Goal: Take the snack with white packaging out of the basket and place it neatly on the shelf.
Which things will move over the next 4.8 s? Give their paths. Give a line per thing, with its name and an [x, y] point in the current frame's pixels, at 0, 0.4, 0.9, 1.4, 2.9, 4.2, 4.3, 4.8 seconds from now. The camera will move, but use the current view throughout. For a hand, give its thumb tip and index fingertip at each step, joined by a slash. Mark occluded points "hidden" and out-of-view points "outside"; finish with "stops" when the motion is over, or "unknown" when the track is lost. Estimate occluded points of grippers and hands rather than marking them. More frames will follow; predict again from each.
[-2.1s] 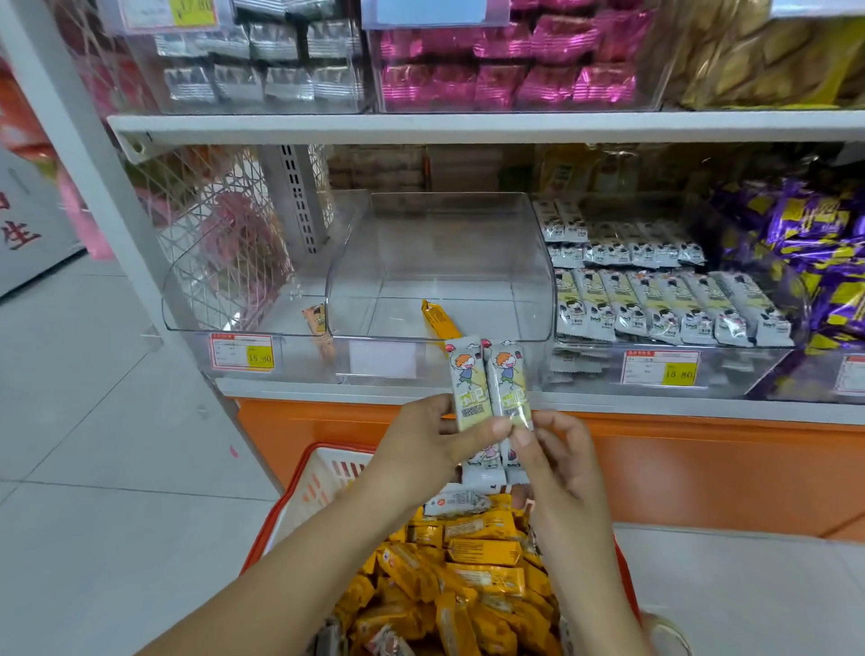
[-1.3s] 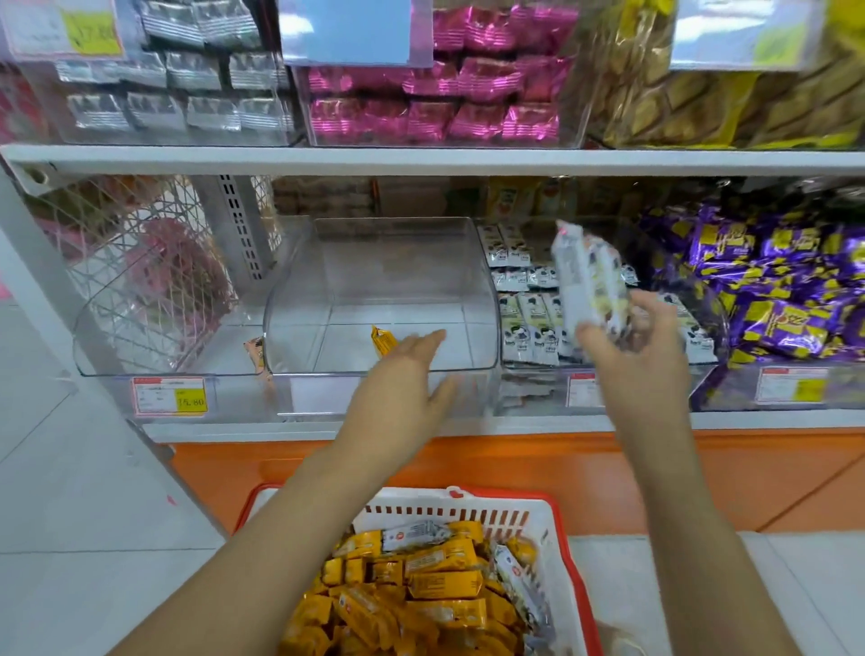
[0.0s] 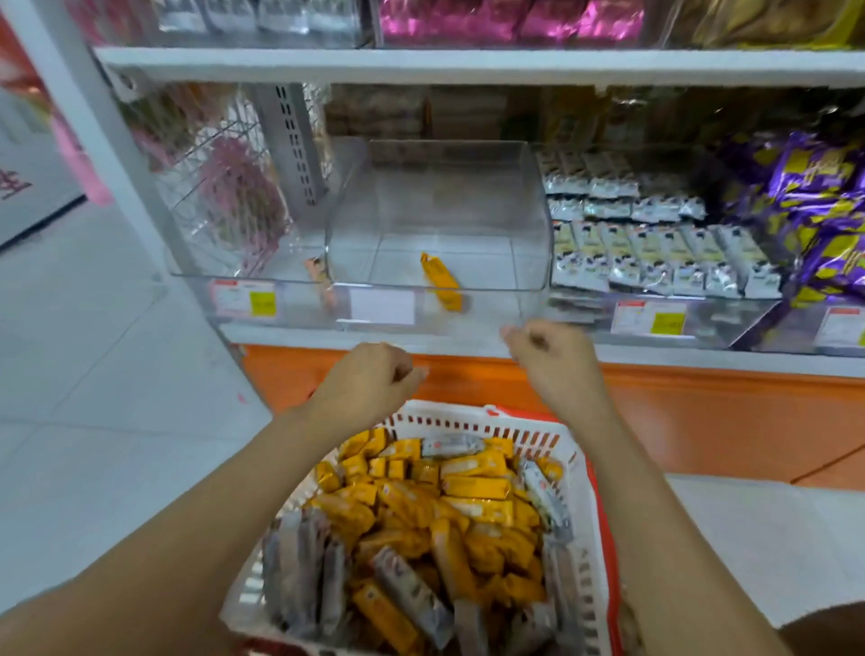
white snack packet: hidden hidden [295, 546] [304, 479] [489, 345] [643, 169] [645, 167] [649, 177]
white snack packet: hidden [330, 589] [327, 578] [336, 559] [522, 344] [664, 163] [666, 160] [673, 177]
left hand: [423, 366]/[396, 395] [287, 519]/[266, 509] [315, 543]/[280, 565] [306, 476]/[314, 474] [474, 331]/[493, 332] [460, 300]/[479, 261] [468, 301]/[486, 267] [374, 466]/[354, 482]
right hand: [501, 327]/[523, 365] [342, 581]/[358, 533] [313, 610]/[341, 568] [317, 603]/[352, 590] [459, 380]/[546, 316] [655, 165]/[657, 184] [658, 160]/[662, 168] [478, 430]/[490, 438]

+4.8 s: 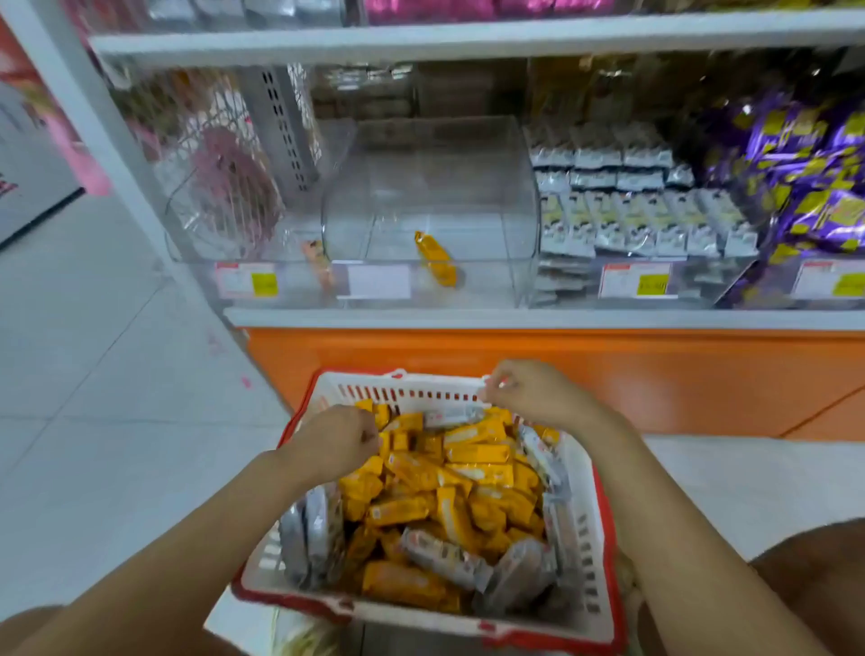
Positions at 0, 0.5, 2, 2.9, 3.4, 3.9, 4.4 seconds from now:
white snack packet: hidden hidden hidden [430, 424] [435, 392] [480, 341] [534, 296]
white snack packet: [520, 575] [520, 575] [510, 603] [467, 403] [469, 367] [516, 320] [550, 265]
left hand: [379, 433]/[362, 448] [320, 521]/[312, 499] [403, 571]/[381, 602] [423, 408]/[452, 406] [436, 374]/[468, 371] [475, 311]/[508, 326] [530, 263]/[538, 281]
right hand: [476, 394]/[488, 400] [521, 577]/[525, 521] [494, 615]/[525, 580] [453, 443]/[446, 419] [466, 407]/[479, 331] [507, 367]/[514, 307] [536, 319]/[537, 236]

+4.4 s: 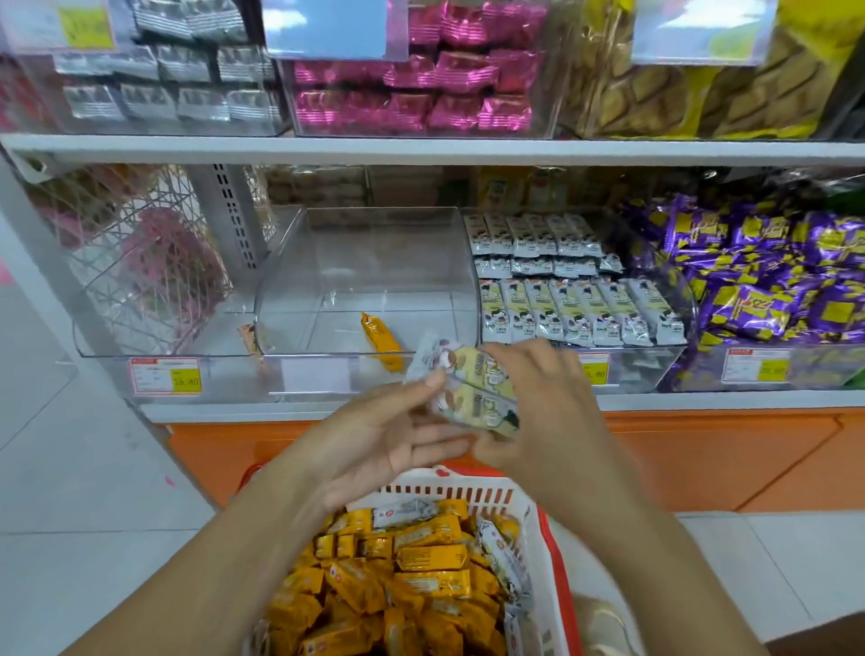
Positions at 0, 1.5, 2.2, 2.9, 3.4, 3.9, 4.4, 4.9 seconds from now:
white snack packet: [470, 403] [451, 328] [489, 284] [493, 292] stops
white snack packet: [484, 372] [484, 320] [514, 283] [522, 295] stops
white snack packet: hidden hidden hidden hidden outside [278, 620] [337, 562] [430, 412]
white snack packet: outside outside outside outside outside [356, 642] [354, 552] [458, 412]
left hand: [458, 381]/[476, 385] [460, 328]/[499, 317] [421, 385]/[413, 328] [251, 583]/[236, 604] [261, 628]/[215, 654] [292, 606]/[263, 612] [328, 533]/[347, 526] [390, 398]/[402, 400]
right hand: [474, 429]/[471, 340] [440, 364]/[486, 276] [484, 293]/[502, 268] [370, 637]/[381, 646] outside [354, 622]/[371, 592] [346, 545]/[366, 491] [423, 440]/[473, 360]

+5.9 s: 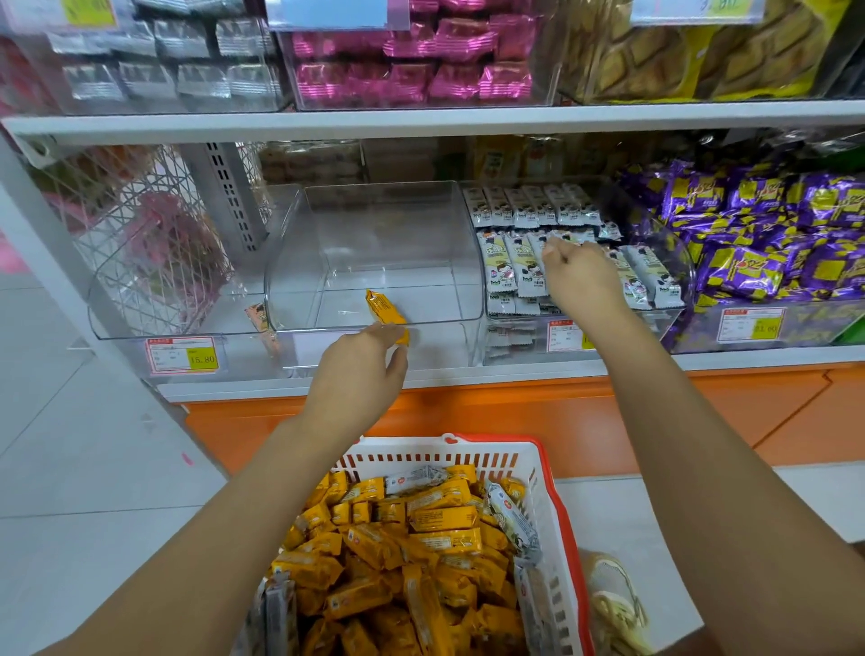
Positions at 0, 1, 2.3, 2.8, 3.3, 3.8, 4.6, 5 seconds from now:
pair of white snack packets: hidden [268, 640] [283, 648] [310, 544] [316, 512] [333, 481] [418, 391] [513, 291]
left hand: [406, 337]/[406, 312] [196, 621]/[191, 619] [187, 626]/[177, 638] [312, 608]/[299, 533] [332, 579]/[343, 528] [314, 494]/[346, 493] [406, 414]/[432, 387] [457, 327]/[480, 312]
right hand: [557, 248]/[550, 246] [259, 629]/[255, 568] [269, 646]/[267, 610] [312, 539]/[300, 513] [316, 491]/[305, 445] [340, 486]/[335, 460] [432, 370]/[437, 356] [504, 308]/[542, 246]

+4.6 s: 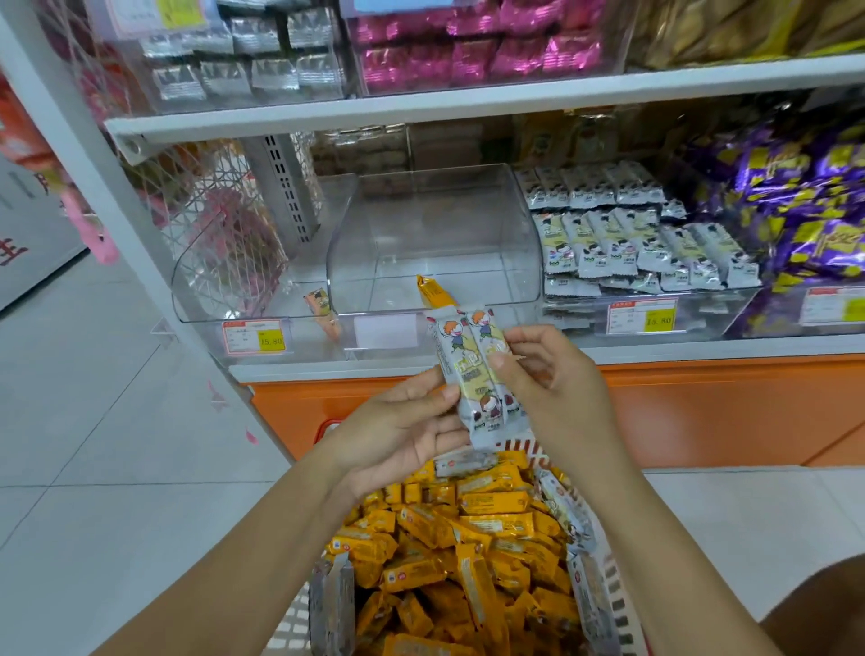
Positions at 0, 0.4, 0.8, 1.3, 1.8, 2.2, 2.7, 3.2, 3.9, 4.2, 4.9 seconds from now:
pair of white snack packets: [478, 372] [574, 273] [685, 232] [676, 232] [688, 238] stops
white snack packet: [320, 606] [320, 606] [320, 606] [320, 606] [320, 606] [320, 606] hidden hidden [331, 626] [351, 558] [391, 448]
white snack packet: [342, 603] [342, 603] [342, 603] [342, 603] [342, 603] [338, 616] [342, 617] [349, 602] [343, 603] [360, 566] [426, 438]
left hand: [470, 393]/[493, 367] [517, 308]/[539, 293] [490, 322]/[492, 282] [497, 327]/[498, 281] [407, 429]/[375, 452] [328, 582]/[307, 592] [371, 589]/[336, 576] [340, 595]/[323, 584] [366, 600]/[342, 598] [370, 538]/[363, 539] [392, 439]/[395, 433]
right hand: [493, 350]/[497, 337] [568, 288]/[608, 224] [676, 239]/[693, 210] [690, 225]/[678, 209] [516, 389]/[541, 416] [453, 484]/[457, 445] [448, 481]/[444, 459] [415, 539]/[410, 537] [429, 546]/[420, 548] [396, 525]/[395, 517] [428, 444]/[415, 435]

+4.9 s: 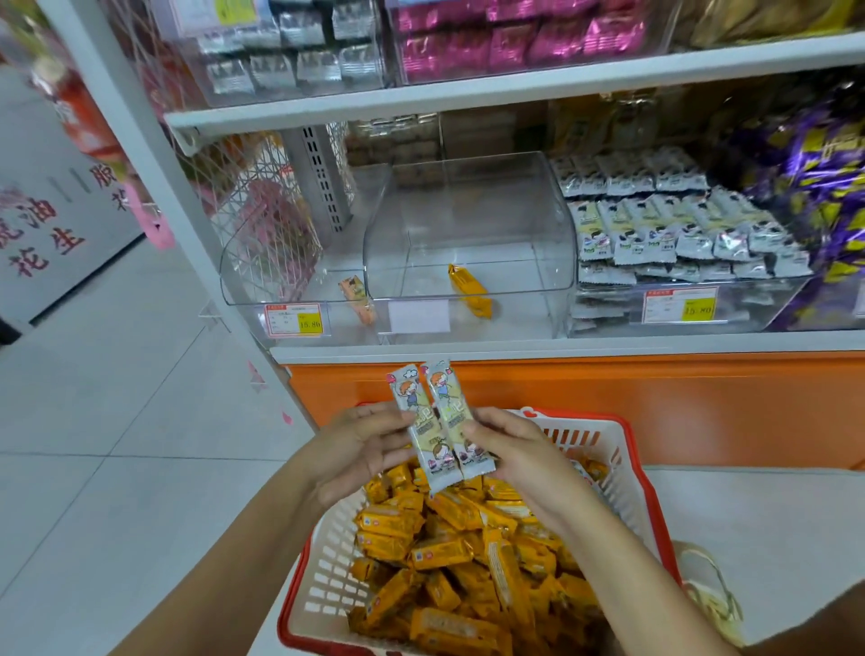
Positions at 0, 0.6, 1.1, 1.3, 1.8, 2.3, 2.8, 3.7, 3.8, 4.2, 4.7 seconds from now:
white snack packet: [424, 427] [589, 336] [678, 190] [672, 182] [678, 183] [742, 145] [792, 205] [792, 226] stops
white snack packet: [458, 419] [637, 306] [801, 168] [752, 156] [709, 152] [709, 159] stops
white snack packet: [588, 489] [588, 489] [588, 489] [588, 489] [588, 489] [588, 489] [588, 489] [588, 489] [588, 489] [576, 475] [572, 499]
left hand: [426, 418]/[428, 413] [579, 329]/[592, 322] [671, 162]/[671, 183] [669, 153]/[654, 185] [684, 174]/[669, 191] [751, 144]/[728, 175] [731, 268]/[724, 198] [596, 356]/[571, 377] [534, 405]/[520, 421] [395, 478]/[391, 462] [472, 456]/[475, 442]
right hand: [460, 424]/[447, 415] [603, 336]/[616, 302] [789, 172]/[830, 200] [736, 164]/[771, 179] [714, 158]/[724, 163] [728, 187]/[730, 177] [802, 206]/[838, 208] [619, 373]/[668, 382] [587, 420]/[620, 427] [587, 498]/[585, 505] [583, 510]/[586, 486]

